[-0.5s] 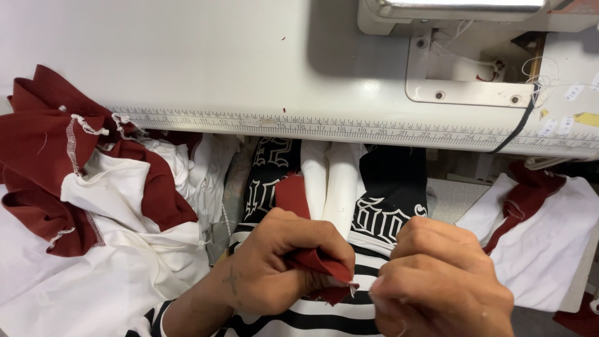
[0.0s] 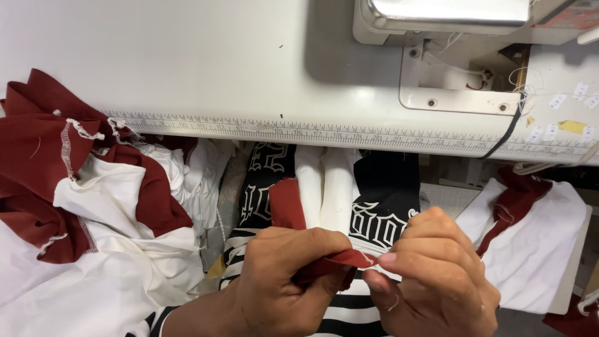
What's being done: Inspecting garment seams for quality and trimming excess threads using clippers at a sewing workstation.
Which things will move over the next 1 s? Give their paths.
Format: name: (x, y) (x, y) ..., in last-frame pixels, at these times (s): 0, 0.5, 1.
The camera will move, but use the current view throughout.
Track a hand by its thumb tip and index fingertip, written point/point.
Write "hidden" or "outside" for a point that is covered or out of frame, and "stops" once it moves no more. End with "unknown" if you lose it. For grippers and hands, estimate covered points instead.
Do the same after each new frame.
dark red fabric piece with white stitching: (329, 263) (331, 255) (322, 252)
left hand: (349, 264)/(354, 255) (342, 259)/(351, 252) (346, 251)/(349, 250)
right hand: (367, 278)/(392, 260) (388, 247)/(399, 243) (380, 253)/(396, 247)

